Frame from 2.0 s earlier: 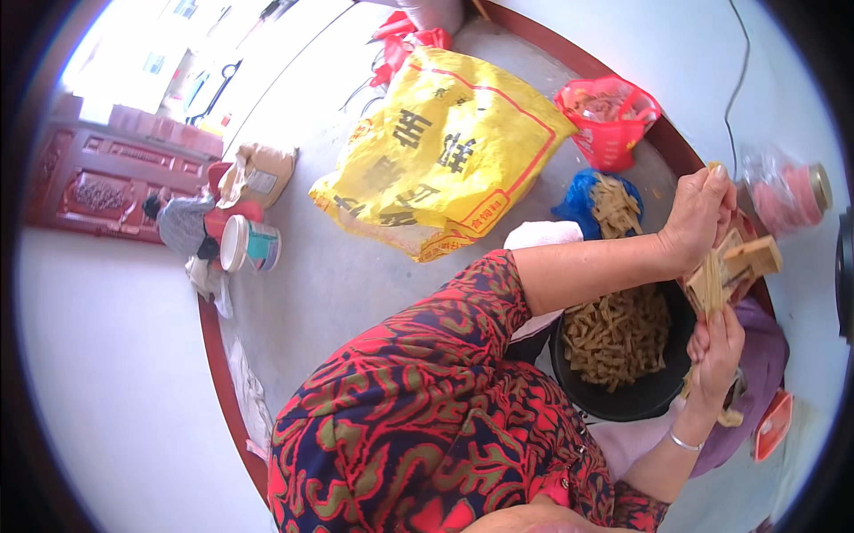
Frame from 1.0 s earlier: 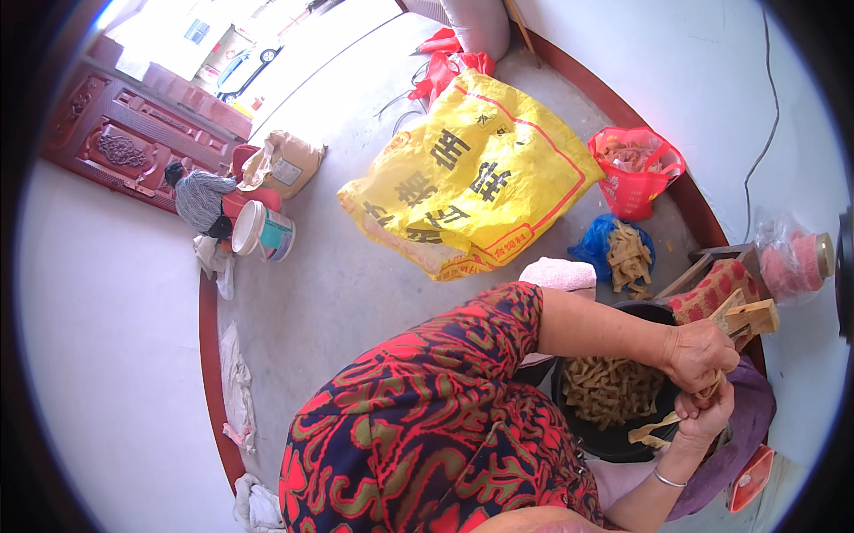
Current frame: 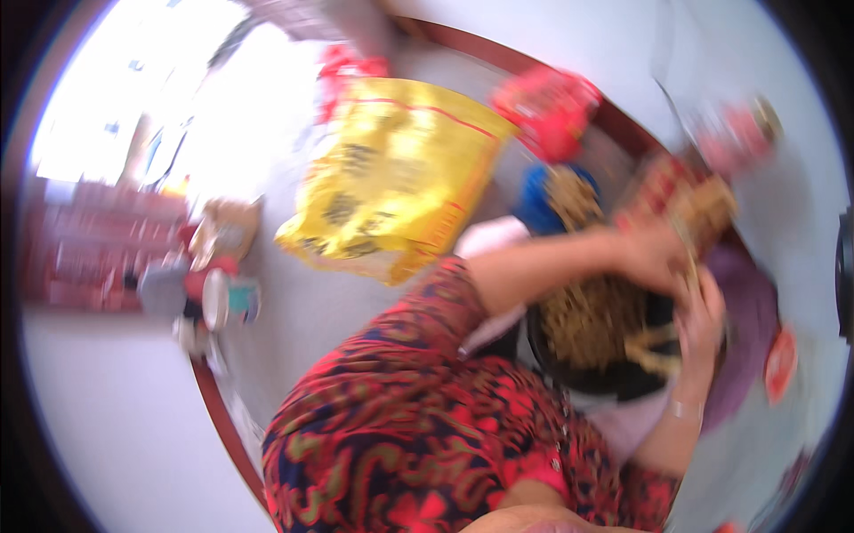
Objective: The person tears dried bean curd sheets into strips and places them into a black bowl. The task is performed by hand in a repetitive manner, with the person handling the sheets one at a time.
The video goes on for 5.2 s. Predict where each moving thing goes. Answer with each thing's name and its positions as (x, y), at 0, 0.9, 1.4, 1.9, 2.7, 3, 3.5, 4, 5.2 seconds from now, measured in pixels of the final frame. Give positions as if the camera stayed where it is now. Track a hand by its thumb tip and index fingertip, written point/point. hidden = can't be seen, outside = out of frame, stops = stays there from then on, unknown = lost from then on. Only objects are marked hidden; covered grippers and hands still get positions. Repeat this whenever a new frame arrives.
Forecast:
long tan bean curd strip: (674, 326) (689, 281) (676, 292) (685, 268) (675, 300) (667, 247) (677, 246) (669, 286) (691, 277)
left hand: (682, 301)/(676, 285) (687, 253)/(657, 266) (667, 272)/(671, 251) (665, 256)/(661, 245) (670, 250)/(663, 231) (664, 167)/(682, 199) (695, 253)/(709, 243) (671, 239)/(677, 247) (666, 245)/(646, 251)
right hand: (690, 274)/(684, 260) (701, 289)/(695, 294) (687, 293)/(683, 298) (697, 269)/(696, 281) (698, 235)/(687, 242) (671, 240)/(655, 250) (674, 251)/(680, 235) (684, 253)/(671, 275) (705, 287)/(698, 284)

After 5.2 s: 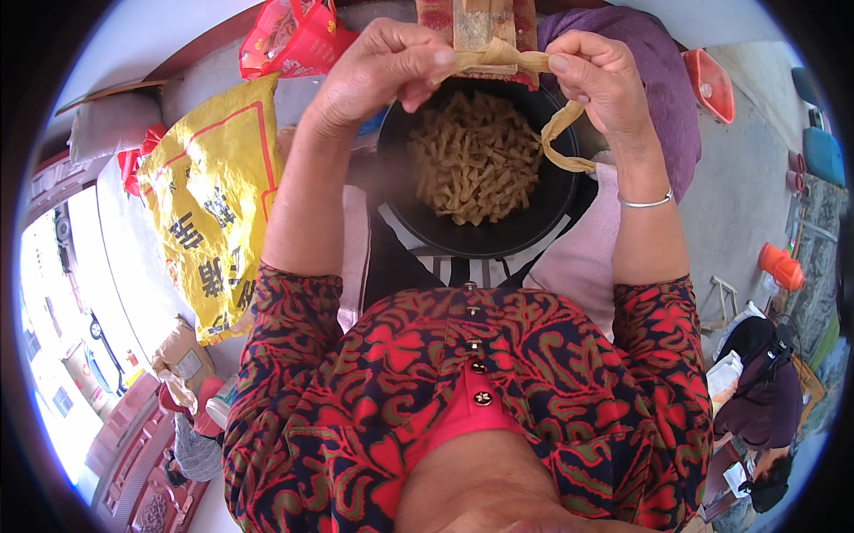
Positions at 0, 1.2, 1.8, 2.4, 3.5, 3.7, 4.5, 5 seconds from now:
long tan bean curd strip: (520, 61) (513, 130) (462, 39) (488, 58) (515, 51) (502, 69) (511, 15) (450, 57)
left hand: (446, 54)/(436, 78) (446, 15)/(481, 37) (485, 35)/(502, 20) (452, 44)/(469, 48) (439, 32)/(429, 60) (481, 61)/(468, 41) (466, 21)/(446, 14) outside
right hand: (553, 60)/(543, 63) (474, 42)/(460, 63) (469, 60)/(467, 40) (492, 54)/(483, 66) (548, 49)/(543, 59) (521, 60)/(522, 71) (512, 7)/(522, 16) (462, 47)/(450, 78)

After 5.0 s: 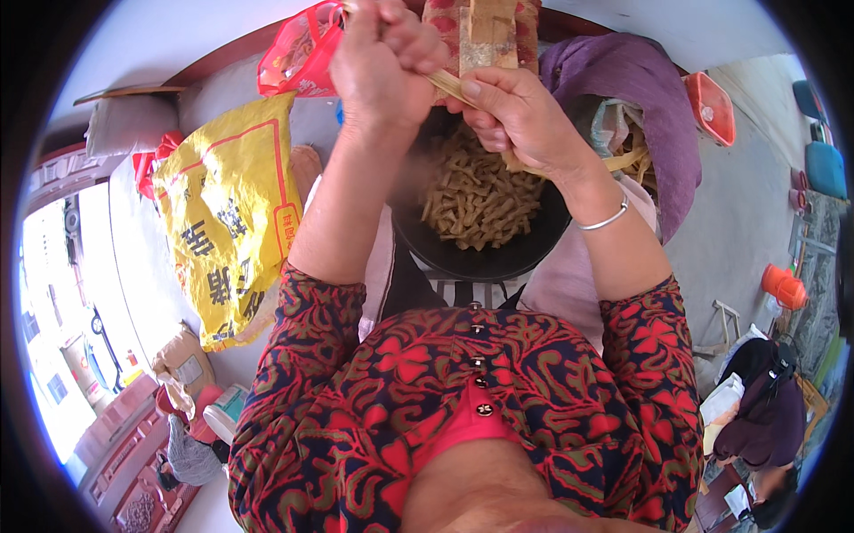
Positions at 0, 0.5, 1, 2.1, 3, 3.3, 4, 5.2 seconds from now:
long tan bean curd strip: (454, 88) (499, 58) (493, 88) (507, 90) (538, 128) (532, 155) (497, 165) (520, 156)
left hand: (350, 0)/(397, 24) (490, 75)/(506, 50) (467, 80)/(473, 83) (453, 77)/(441, 105) (469, 63)/(458, 55) (495, 90)/(481, 98) (451, 64)/(475, 41) (479, 81)/(469, 77)
right hand: (465, 78)/(454, 107) (480, 79)/(479, 73) (494, 89)/(493, 102) (543, 87)/(532, 94) (508, 55)/(522, 64) (499, 64)/(494, 82) (489, 84)/(461, 84) (517, 81)/(502, 79)

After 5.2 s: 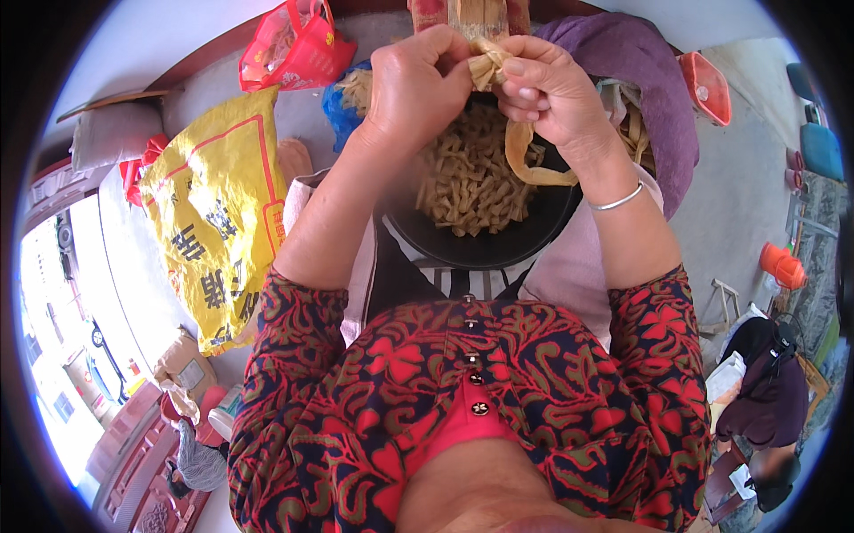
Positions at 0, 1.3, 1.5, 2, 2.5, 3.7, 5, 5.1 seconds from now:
long tan bean curd strip: (518, 140) (499, 31) (482, 9) (512, 124) (446, 65) (538, 144) (503, 112) (503, 114)
left hand: (471, 63)/(461, 58) (467, 38)/(458, 27) (461, 14)/(449, 1) (482, 40)/(485, 55) (300, 10)/(360, 5) (460, 50)/(460, 53) (481, 129)/(467, 123) (476, 126)/(465, 124)
right hand: (514, 62)/(497, 60) (512, 32)/(519, 39) (504, 5)/(509, 12) (472, 32)/(462, 54) (463, 60)/(444, 87) (491, 70)/(481, 72) (506, 104)/(520, 117) (510, 103)/(528, 119)

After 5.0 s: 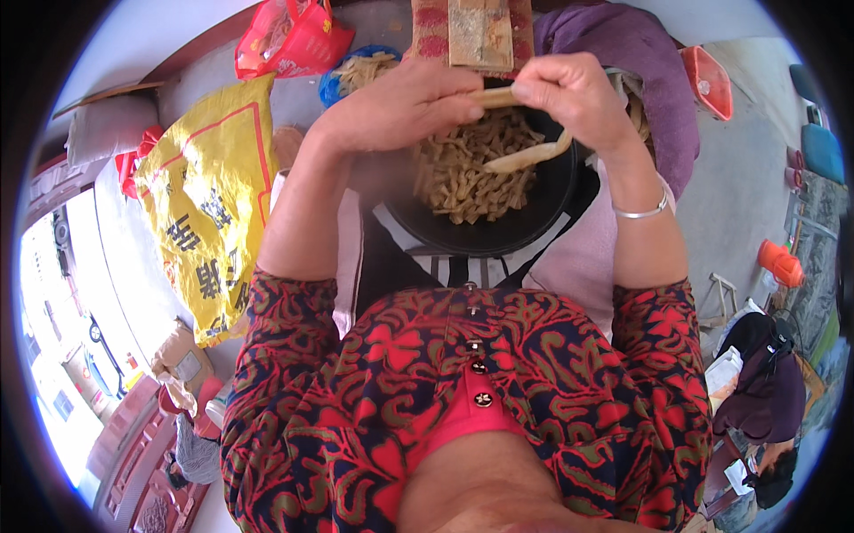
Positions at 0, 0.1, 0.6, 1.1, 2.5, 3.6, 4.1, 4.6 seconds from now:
long tan bean curd strip: (504, 99) (504, 100) (483, 24) (515, 139) (495, 75) (494, 60) (509, 71) (573, 138)
left hand: (482, 115)/(468, 109) (476, 111)/(466, 110) (462, 30)/(453, 17) (489, 40)/(507, 59) (458, 58)/(473, 52) (473, 45)/(457, 73) (488, 59)/(472, 51) (505, 100)/(501, 95)
right hand: (508, 90)/(522, 104) (513, 89)/(530, 106) (502, 22)/(513, 37) (485, 35)/(475, 63) (496, 58)/(496, 71) (517, 61)/(505, 60) (534, 65)/(537, 75) (580, 71)/(571, 63)

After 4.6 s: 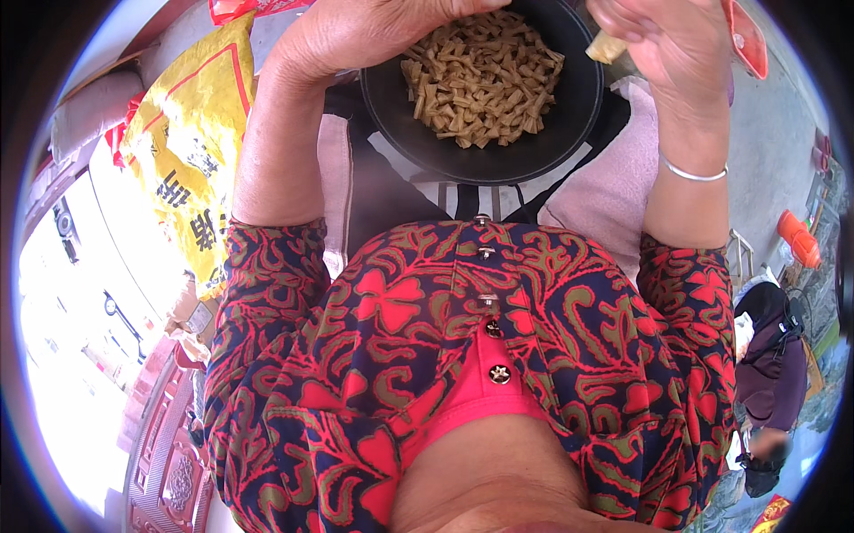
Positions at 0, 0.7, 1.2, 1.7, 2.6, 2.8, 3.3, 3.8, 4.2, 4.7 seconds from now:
long tan bean curd strip: (607, 47) (587, 67) (560, 83) hidden hidden hidden hidden outside outside (516, 17)

